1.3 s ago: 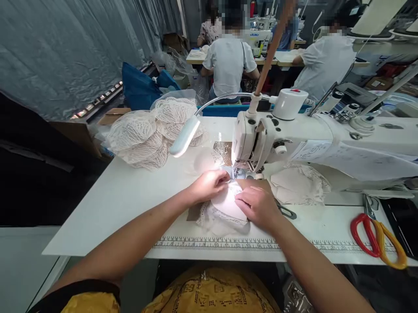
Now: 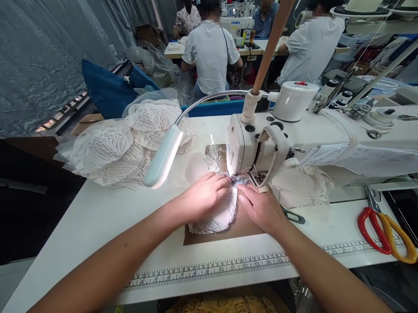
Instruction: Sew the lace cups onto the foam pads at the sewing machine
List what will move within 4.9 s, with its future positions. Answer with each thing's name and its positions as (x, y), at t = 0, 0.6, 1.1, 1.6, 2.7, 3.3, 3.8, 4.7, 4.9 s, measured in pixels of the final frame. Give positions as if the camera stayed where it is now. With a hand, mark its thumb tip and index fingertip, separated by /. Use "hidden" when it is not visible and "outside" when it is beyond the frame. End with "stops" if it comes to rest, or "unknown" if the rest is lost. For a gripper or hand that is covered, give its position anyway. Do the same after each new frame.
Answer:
white lace bra cup with foam pad: (216, 211) (214, 209) (215, 206) (215, 203) (215, 201) (217, 197) (215, 190) (215, 187) (215, 186)
left hand: (224, 199)/(231, 193) (228, 207)/(233, 198) (228, 203)/(233, 194) (225, 198)/(234, 196) (221, 196)/(231, 197) (222, 194)/(235, 190) (225, 194)/(230, 183) (222, 196)/(218, 202) (220, 190)/(212, 199)
right hand: (242, 194)/(237, 187) (245, 197)/(235, 195) (245, 198)/(234, 189) (245, 199)/(233, 195) (245, 201)/(234, 197) (246, 197)/(234, 189) (246, 196)/(233, 187) (245, 199)/(231, 195) (244, 201)/(232, 199)

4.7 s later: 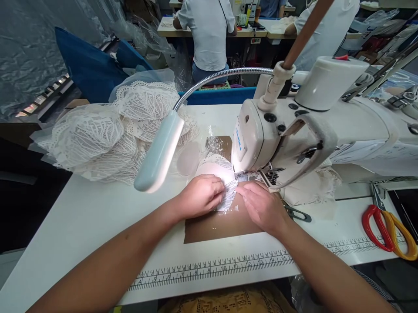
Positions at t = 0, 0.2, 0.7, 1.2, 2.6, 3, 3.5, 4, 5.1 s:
white lace bra cup with foam pad: (217, 183) (217, 182) (216, 181) (216, 179) (215, 176) (215, 174) (214, 170) (211, 167) (217, 195)
left hand: (225, 193)/(220, 199) (223, 187)/(214, 196) (226, 203)/(238, 192) (228, 200)/(237, 186) (227, 206)/(236, 201) (229, 201)/(237, 194) (229, 192)/(236, 184) (228, 188)/(235, 180) (231, 204)/(236, 188)
right hand: (249, 196)/(234, 191) (248, 198)/(235, 196) (251, 200)/(237, 198) (249, 196)/(236, 189) (254, 204)/(237, 202) (250, 204)/(236, 203) (251, 198)/(237, 193) (252, 192)/(237, 184) (256, 209)/(243, 207)

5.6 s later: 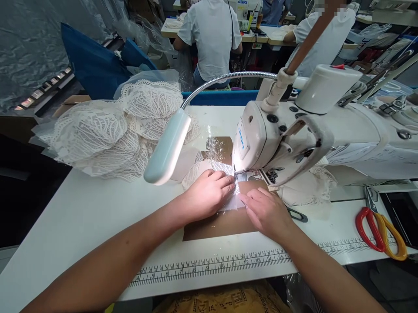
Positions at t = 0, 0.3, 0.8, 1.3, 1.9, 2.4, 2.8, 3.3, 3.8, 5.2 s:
white lace bra cup with foam pad: (212, 184) (210, 182) (206, 170) (199, 169) (224, 239) (223, 248) (221, 248) (220, 250) (220, 253) (228, 254)
black thread snips: (296, 214) (296, 214) (296, 214) (290, 209) (284, 204) (265, 209) (248, 211) (242, 217) (240, 218) (246, 216)
left hand: (228, 194)/(234, 187) (225, 194)/(234, 186) (220, 180)/(228, 174) (213, 177)/(220, 176) (231, 220)/(240, 190) (236, 226)/(235, 219) (232, 218)/(234, 217) (234, 222)/(229, 227) (236, 224)/(217, 229) (204, 221)/(214, 214)
right hand: (251, 203)/(239, 197) (250, 201)/(238, 194) (248, 194)/(236, 183) (267, 209)/(257, 200) (289, 212)/(279, 201) (266, 216)/(253, 199) (246, 217)/(236, 203) (237, 219)/(232, 212) (237, 218)/(232, 214) (238, 218)/(234, 216)

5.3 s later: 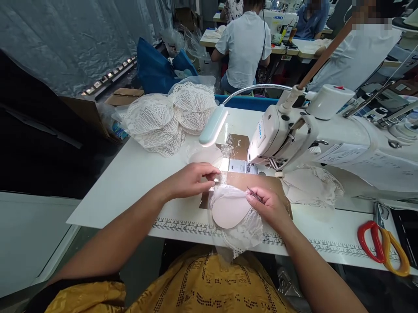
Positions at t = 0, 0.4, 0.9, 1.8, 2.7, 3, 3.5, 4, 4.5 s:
white lace bra cup with foam pad: (235, 216) (231, 222) (229, 224) (228, 224) (251, 218) (245, 205) stops
white lace bra cup with foam pad: (205, 156) (205, 156) (205, 156) (205, 156) (201, 199) stops
black thread snips: (255, 196) (260, 197) (253, 188) (251, 193) (237, 184) (233, 180) (235, 177) (231, 182) (231, 187)
left hand: (214, 184)/(218, 182) (227, 199)/(221, 202) (235, 195)/(231, 199) (225, 186)/(218, 191) (221, 179)/(217, 183) (221, 182)/(223, 178) (225, 185)/(226, 189) (228, 188)/(221, 193) (205, 187)/(207, 186)
right hand: (247, 196)/(244, 198) (253, 195)/(254, 205) (251, 194)/(244, 185) (237, 196)/(237, 186) (226, 188)/(230, 190) (225, 184)/(227, 190) (236, 181)/(229, 178) (229, 183)/(227, 183) (227, 186)/(231, 197)

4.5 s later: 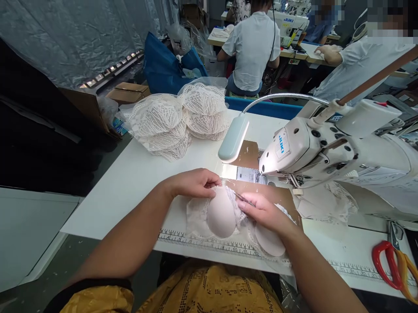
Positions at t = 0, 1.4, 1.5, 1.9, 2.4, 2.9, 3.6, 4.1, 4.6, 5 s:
white lace bra cup with foam pad: (270, 235) (270, 235) (270, 235) (270, 235) (270, 235) (265, 232) (182, 101) (196, 105) (203, 101) (203, 101)
white lace bra cup with foam pad: (216, 214) (216, 211) (218, 208) (220, 212) (220, 214) (216, 217) (123, 123) (153, 127) (153, 114) (153, 114)
black thread snips: (243, 199) (250, 186) (249, 186) (244, 192) (244, 193) (268, 201) (202, 184) (250, 202) (285, 215) (393, 252)
left hand: (216, 198)/(217, 197) (237, 195)/(235, 198) (237, 192)/(235, 195) (239, 196)/(237, 198) (239, 197)/(233, 201) (229, 208)/(230, 199) (135, 172)/(147, 175) (167, 122)/(166, 103) (193, 183)/(200, 169) (303, 243)/(325, 243)
right hand: (239, 198)/(243, 210) (250, 189)/(242, 185) (247, 192)/(241, 188) (240, 196)/(238, 192) (239, 196)/(237, 195) (258, 207)/(259, 195) (203, 180)/(195, 169) (203, 124)/(195, 107) (280, 212)/(266, 203) (362, 231)/(343, 223)

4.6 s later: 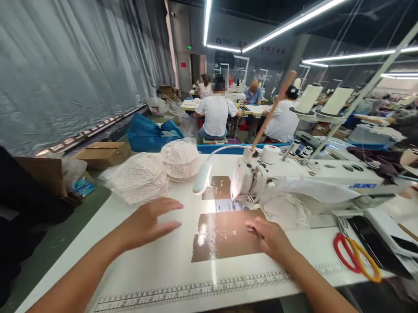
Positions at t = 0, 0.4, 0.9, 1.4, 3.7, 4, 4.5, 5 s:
black thread snips: (255, 230) (324, 237) (296, 242) hidden hidden (297, 244) stops
white lace cup piece with mesh: hidden hidden (287, 220) (272, 244) hidden (149, 255) stops
white lace cup piece with mesh: hidden hidden (298, 216) (285, 231) (315, 268) (231, 301) outside (235, 278)
left hand: (178, 222)/(183, 208) (275, 253)/(290, 246) (279, 210)/(282, 210) (289, 246)/(278, 243) (186, 261)/(185, 229) (215, 286)/(220, 282) (230, 307)/(229, 248) (220, 271)/(227, 244)
right hand: (256, 232)/(244, 227) (315, 229)/(306, 228) (298, 244)/(285, 225) (296, 245)/(285, 231) (273, 293)/(263, 279) (248, 298)/(249, 301) (240, 310)/(237, 301) (237, 262)/(232, 255)

